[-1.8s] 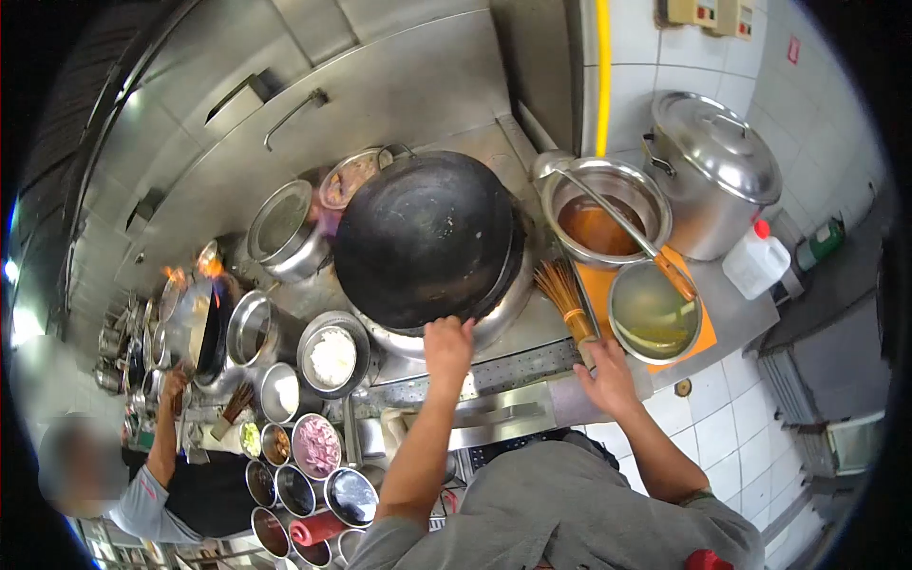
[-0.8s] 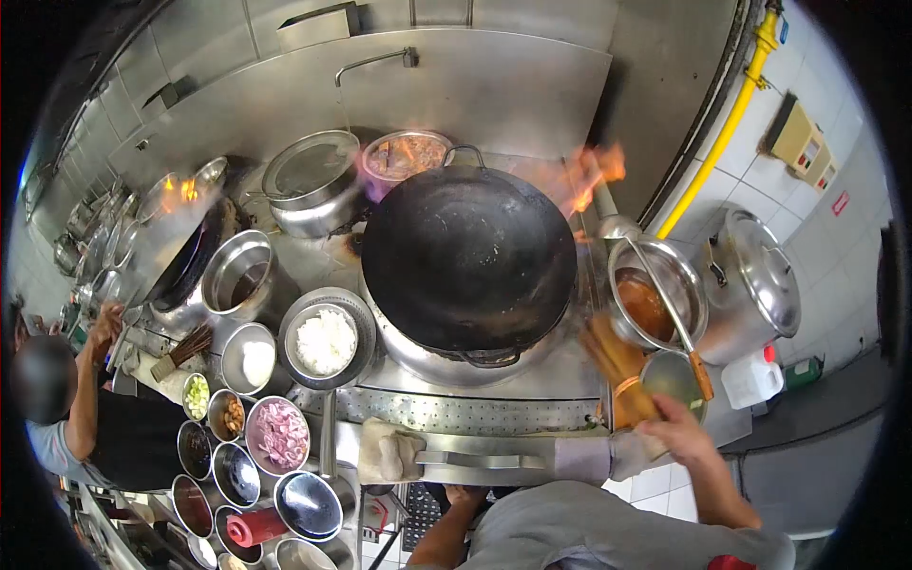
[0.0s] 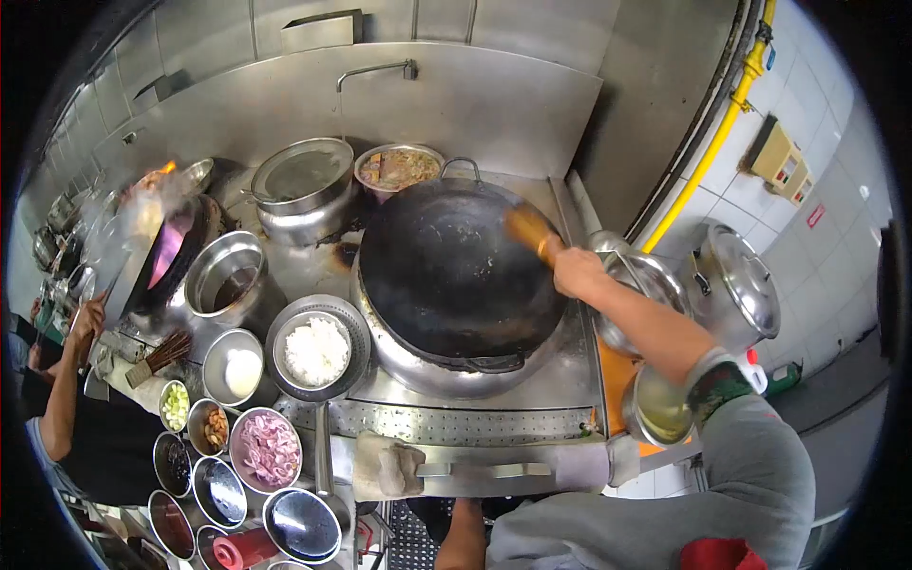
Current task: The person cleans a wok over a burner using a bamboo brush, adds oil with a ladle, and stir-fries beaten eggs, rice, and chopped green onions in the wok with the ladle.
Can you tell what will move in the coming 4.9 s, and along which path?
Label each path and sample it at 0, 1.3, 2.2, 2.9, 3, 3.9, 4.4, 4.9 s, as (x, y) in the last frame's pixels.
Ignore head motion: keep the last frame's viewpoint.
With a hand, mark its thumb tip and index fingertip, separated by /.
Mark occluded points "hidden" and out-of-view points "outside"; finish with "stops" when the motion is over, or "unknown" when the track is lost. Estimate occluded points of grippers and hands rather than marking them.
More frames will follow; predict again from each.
bamboo wok brush: (544, 242) (525, 315) (616, 345) (585, 400) stops
left hand: (488, 463)/(475, 453) (487, 462)/(477, 455) (527, 395)/(514, 377) (509, 435)/(504, 417) (490, 494)/(483, 487) unknown
right hand: (552, 284)/(542, 259) (559, 327)/(535, 303) (633, 389)/(636, 352) (529, 473)/(517, 445) (514, 474)/(503, 451) (496, 453)/(493, 431) stops

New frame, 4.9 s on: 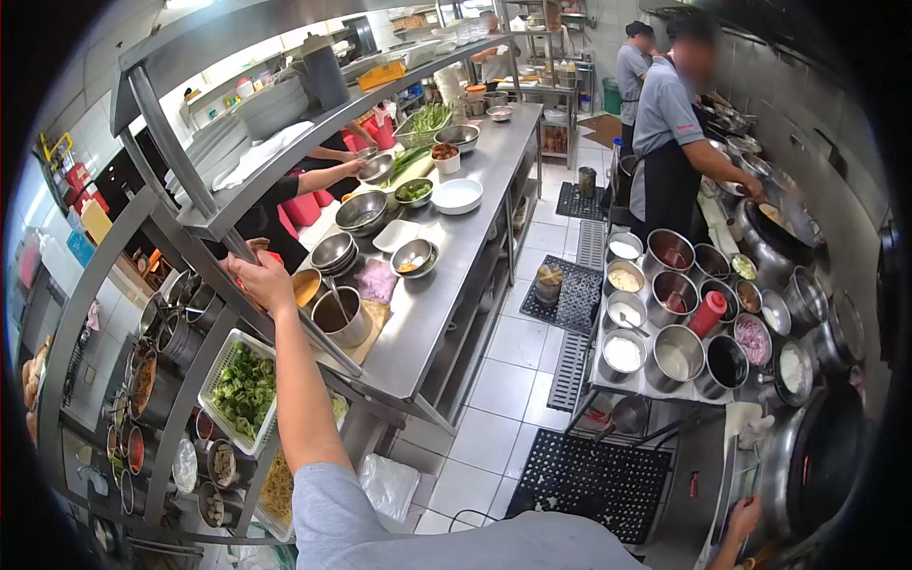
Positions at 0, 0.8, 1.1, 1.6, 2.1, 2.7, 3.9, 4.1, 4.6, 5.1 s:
left hand: (257, 249)/(235, 247) (260, 249)/(231, 253) (258, 249)/(230, 253) (258, 251)/(230, 253) (263, 257)/(233, 261) (314, 293)/(283, 285) (810, 479)/(822, 469) (808, 485)/(813, 478) (812, 478)/(822, 470) (801, 420)/(807, 416)
right hand: (744, 501)/(755, 497) (744, 503)/(756, 496) (744, 502)/(754, 497) (744, 503)/(753, 498) (745, 502)/(755, 497) (744, 501)/(756, 496) (753, 549)/(765, 551) (745, 560)/(757, 568) unknown

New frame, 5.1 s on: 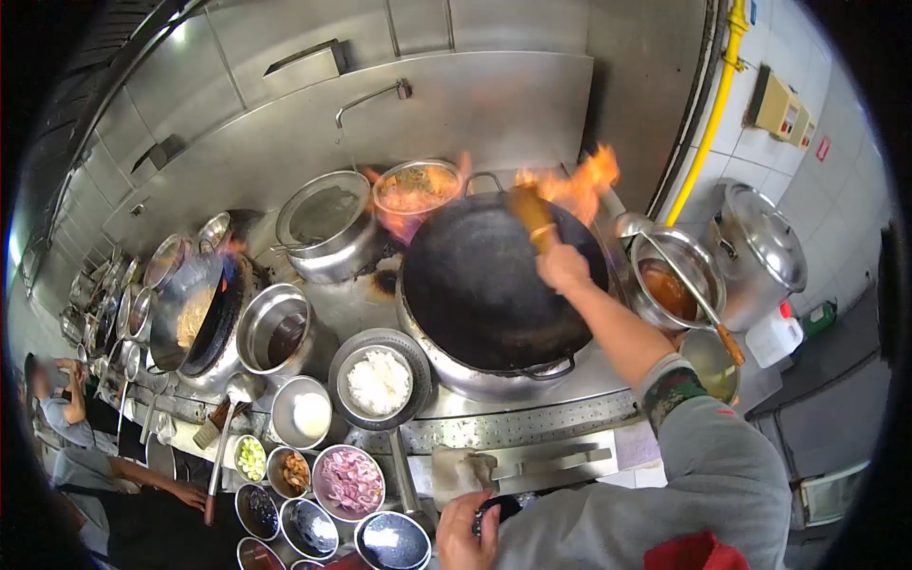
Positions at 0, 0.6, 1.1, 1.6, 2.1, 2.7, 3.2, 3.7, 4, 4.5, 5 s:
bamboo wok brush: (539, 228) (531, 289) (581, 223) (654, 191) (626, 397) stops
steel ladle with wooden handle: (684, 281) (684, 281) (684, 281) (684, 281) (684, 281) (722, 294) (718, 320) (731, 326) (634, 268) (324, 336) (305, 340)
left hand: (501, 510)/(494, 495) (455, 517)/(451, 510) (464, 519)/(460, 511) (525, 481)/(519, 466) (574, 381)/(566, 367) (543, 480)/(549, 487) (523, 457)/(539, 454) (524, 454)/(538, 450) (524, 469)/(533, 466) (510, 508)/(511, 505) (512, 494)/(517, 495)
right hand: (535, 266)/(546, 243) (552, 299)/(542, 275) (588, 269)/(588, 260) (672, 238)/(675, 202) (680, 362)/(685, 341) (729, 326)/(726, 302) (725, 347)/(718, 335) (736, 353)/(736, 323) (678, 312)/(656, 284) (323, 353)/(320, 348) (300, 351)/(304, 355)

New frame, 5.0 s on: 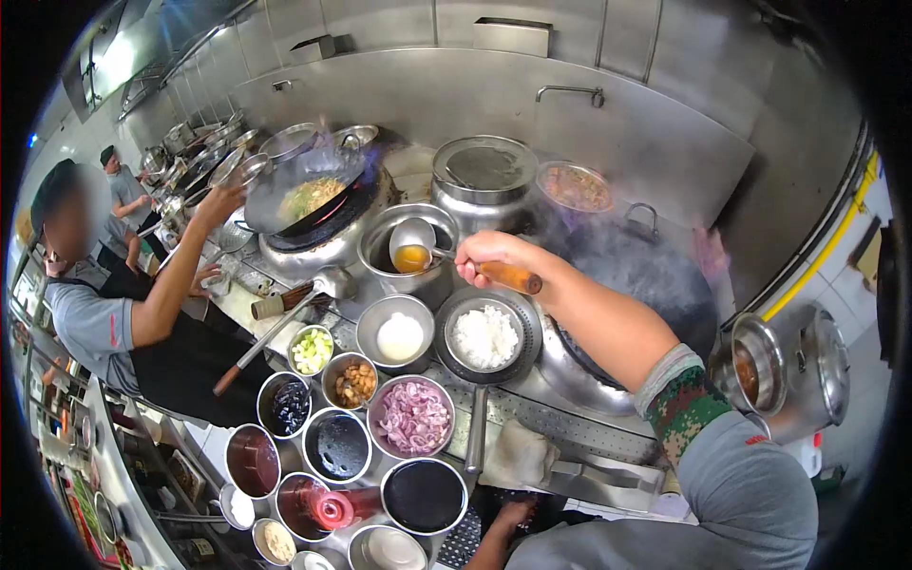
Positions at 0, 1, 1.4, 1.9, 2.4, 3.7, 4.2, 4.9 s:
steel ladle with wooden handle: (456, 261) (710, 348) (691, 339) (705, 323) (734, 347) (582, 318) (688, 359) (527, 293)
left hand: (536, 499)/(537, 503) (549, 471)/(560, 469) (552, 471)/(563, 471) (640, 494)/(631, 481) (683, 469)/(678, 458) outside outside/(475, 564) outside
right hand: (457, 266)/(462, 271) (724, 361)/(720, 352) (703, 351)/(704, 347) (715, 337)/(714, 330) (752, 360)/(751, 360) (601, 331)/(595, 313) (700, 384)/(694, 366) (509, 278)/(507, 273)

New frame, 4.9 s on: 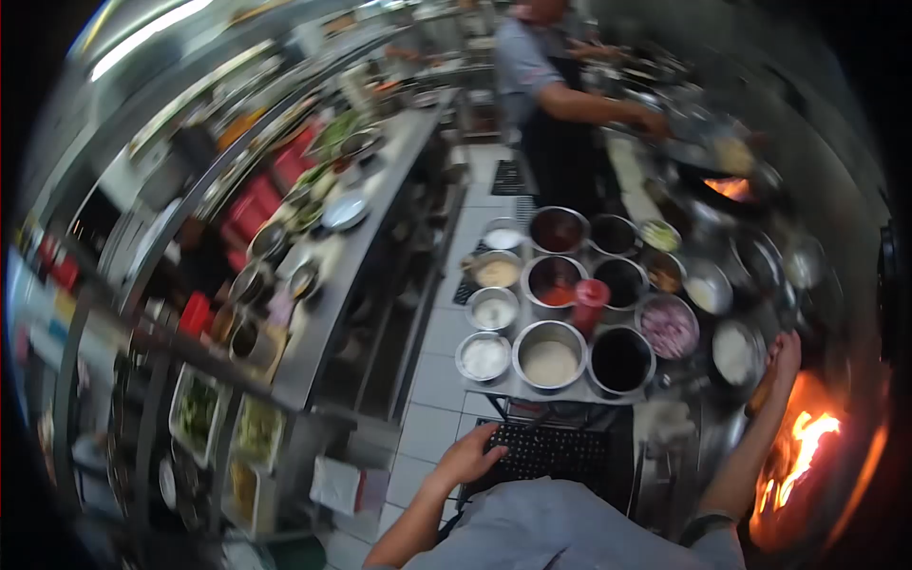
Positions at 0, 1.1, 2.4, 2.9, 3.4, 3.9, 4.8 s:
steel ladle with wooden handle: (772, 363) (453, 246) (236, 291) (229, 285) (226, 274) (222, 273) (378, 279)
small steel bowl for orange minced bits: (304, 278) (300, 280) (293, 345) (293, 345) (293, 345) (238, 327) (362, 251)
left hand: (505, 449)/(495, 425) (297, 294)/(300, 298) (291, 375)/(299, 380) (290, 371)/(297, 375) (293, 364)/(298, 368) (242, 344)/(244, 348) (348, 261)/(344, 269)
right hand: (782, 334)/(782, 332) (463, 280)/(452, 290) (240, 289)/(240, 291) (231, 284)/(232, 288) (225, 271)/(225, 274) (220, 271)/(219, 274) (389, 301)/(386, 287)

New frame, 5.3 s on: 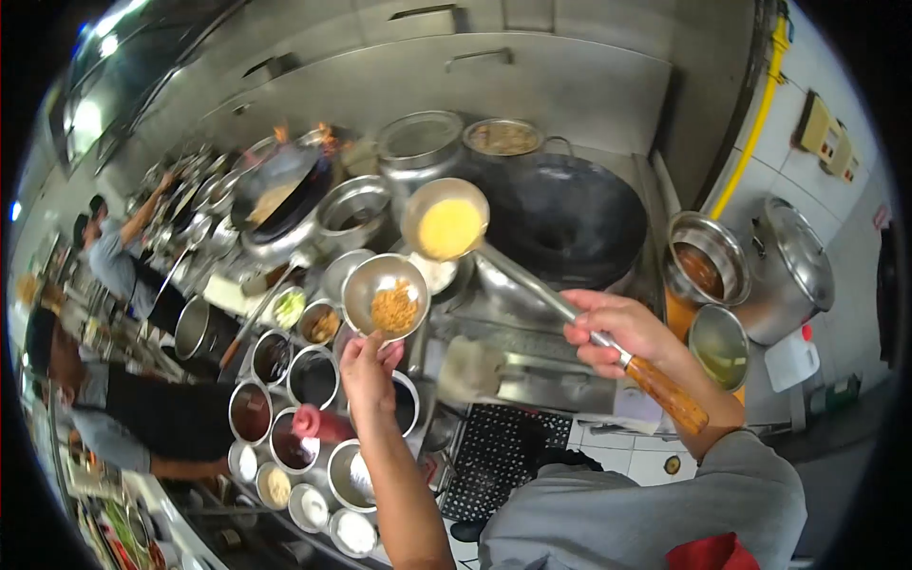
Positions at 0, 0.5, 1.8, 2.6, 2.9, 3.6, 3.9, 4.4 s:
steel ladle with wooden handle: (544, 295) (620, 233) (626, 252) (633, 255) (615, 254) (618, 263) (623, 260) (648, 238)
small steel bowl for orange minced bits: (385, 296) (477, 277) (503, 224) (510, 195) (361, 285) hidden hidden hidden
left hand: (373, 334)/(370, 344) (461, 302)/(457, 310) (489, 245)/(487, 254) (501, 213)/(504, 217) (369, 339)/(368, 343) outside (381, 509)/(362, 494) (597, 291)/(589, 286)
right hand: (581, 326)/(554, 309) (628, 256)/(619, 244) (648, 297)/(644, 268) (659, 302)/(652, 277) (633, 282)/(627, 259) (632, 286)/(623, 263) (641, 292)/(631, 264) (701, 274)/(681, 246)

